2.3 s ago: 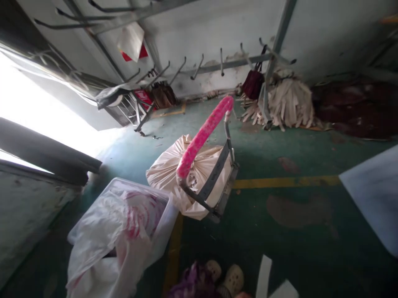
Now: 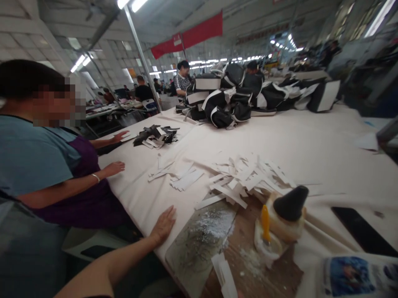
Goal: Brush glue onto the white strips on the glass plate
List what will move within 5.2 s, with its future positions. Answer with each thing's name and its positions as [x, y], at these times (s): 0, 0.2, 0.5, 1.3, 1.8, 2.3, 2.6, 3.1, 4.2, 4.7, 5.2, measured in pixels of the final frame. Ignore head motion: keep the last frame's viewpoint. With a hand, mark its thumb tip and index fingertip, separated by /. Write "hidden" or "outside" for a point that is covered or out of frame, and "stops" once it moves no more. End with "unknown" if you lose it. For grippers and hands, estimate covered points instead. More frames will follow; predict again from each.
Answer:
yellow-handled glue brush: [266, 223] [266, 223] [266, 223] [266, 223] [266, 223] [266, 223] [266, 223] [266, 223] [268, 212] [283, 218] [313, 270]
small stack of white strips: [225, 275] [225, 275] [225, 275] [199, 220] [195, 222] [195, 222] [196, 225] [190, 222] [194, 195] [191, 183] [190, 216]
long white strip: hidden hidden hidden hidden [184, 230] [188, 227] [192, 229] [185, 225] [185, 199] [175, 201] [175, 201]
left hand: [176, 219]/[177, 211] [173, 220]/[174, 210] [170, 219]/[172, 209] [176, 213]/[181, 203] [188, 228]/[196, 214] [184, 205]/[191, 195] [184, 198]/[190, 193] [186, 224]/[192, 215] [189, 190]/[192, 190] [186, 186]/[190, 185] [183, 210]/[189, 210]

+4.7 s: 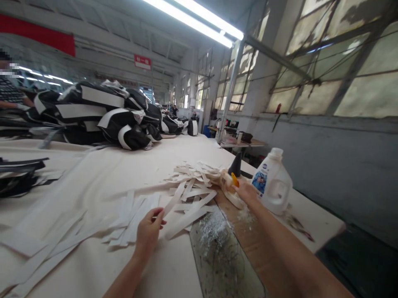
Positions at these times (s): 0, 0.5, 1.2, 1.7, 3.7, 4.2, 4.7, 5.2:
yellow-handled glue brush: [235, 180] [258, 189] [261, 193] [265, 195] [228, 210] [245, 210] [240, 204] [231, 208]
small stack of white strips: [172, 202] [208, 225] [210, 235] [212, 236] [208, 233] stops
left hand: [165, 212]/[163, 211] [194, 232]/[192, 233] [191, 243]/[193, 241] [190, 248]/[195, 246] [194, 243]/[194, 245] [191, 246]/[195, 249] [190, 242]/[196, 243] [190, 239]/[195, 240]
right hand: [233, 185]/[236, 183] [252, 188]/[255, 191] [255, 192]/[257, 196] [257, 194]/[257, 196] [218, 212]/[218, 214] [240, 208]/[240, 212] [233, 205]/[233, 209] [230, 209]/[229, 212]

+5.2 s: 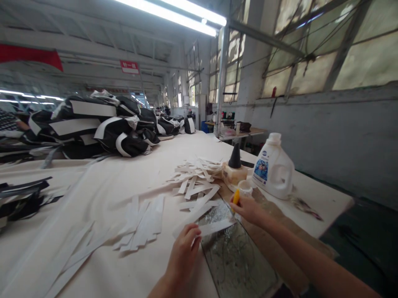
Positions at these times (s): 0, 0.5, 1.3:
yellow-handled glue brush: [236, 199] [212, 223] [231, 199]
small stack of white strips: [215, 227] [205, 225] [215, 221]
left hand: [197, 235]/[202, 235] [198, 236]/[204, 232] [204, 245]/[209, 231]
right hand: [233, 201]/[233, 204] [209, 232]/[199, 216] [223, 204]/[223, 202]

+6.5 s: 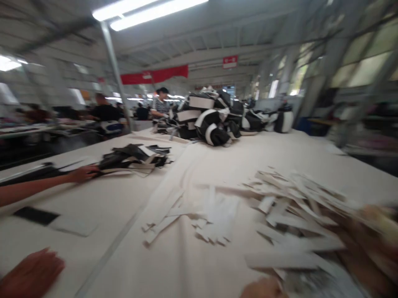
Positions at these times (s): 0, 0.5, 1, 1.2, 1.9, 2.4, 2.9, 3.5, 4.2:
yellow-handled glue brush: hidden outside outside outside outside outside outside [308, 271] outside

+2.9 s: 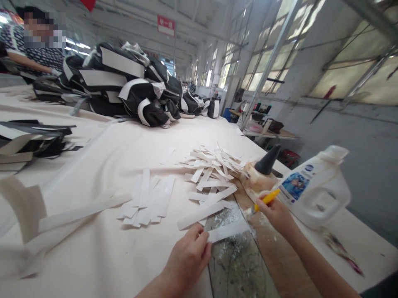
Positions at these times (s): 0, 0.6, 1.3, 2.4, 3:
yellow-handled glue brush: [264, 201] [216, 215] [261, 220] hidden [260, 214]
small stack of white strips: [228, 230] [229, 261] [221, 235] stops
left hand: [207, 241]/[210, 242] [201, 230]/[203, 216] [205, 249]/[209, 244] [202, 248]/[206, 244] [200, 249]/[204, 245]
right hand: [258, 199]/[258, 202] [211, 222]/[205, 212] [253, 217]/[249, 208] unknown

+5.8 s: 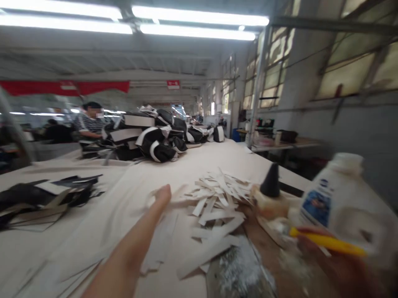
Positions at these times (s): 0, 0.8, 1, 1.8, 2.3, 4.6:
yellow-handled glue brush: [323, 241] [317, 227] [303, 239] [273, 261] [277, 249] [255, 250]
small stack of white strips: hidden [229, 282] [229, 288] [224, 290] [226, 287] [224, 294]
white strip with curled end: [151, 201] [149, 210] stops
left hand: [174, 190]/[171, 189] outside outside outside outside outside
right hand: [286, 219]/[283, 217] [303, 221]/[309, 231] [285, 235]/[288, 243] [252, 259]/[254, 264] [259, 245]/[262, 250] [246, 252]/[250, 258]

